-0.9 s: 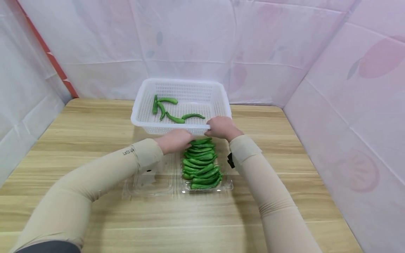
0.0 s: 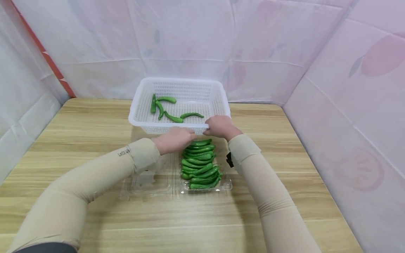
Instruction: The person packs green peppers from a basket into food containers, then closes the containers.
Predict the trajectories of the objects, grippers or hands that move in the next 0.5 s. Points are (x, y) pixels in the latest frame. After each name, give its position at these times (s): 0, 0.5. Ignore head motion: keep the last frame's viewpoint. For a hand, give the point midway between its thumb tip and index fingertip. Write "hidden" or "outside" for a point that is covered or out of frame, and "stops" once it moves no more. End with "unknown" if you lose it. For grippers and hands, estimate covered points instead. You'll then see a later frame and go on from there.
left hand: (199, 140) (199, 115)

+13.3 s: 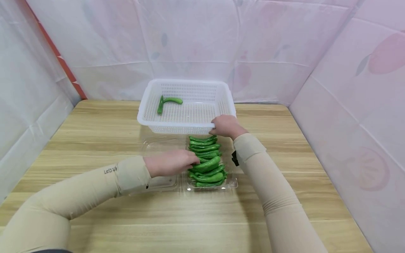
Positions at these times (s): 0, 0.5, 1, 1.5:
left hand: (201, 169) (202, 174) (201, 173) (187, 121)

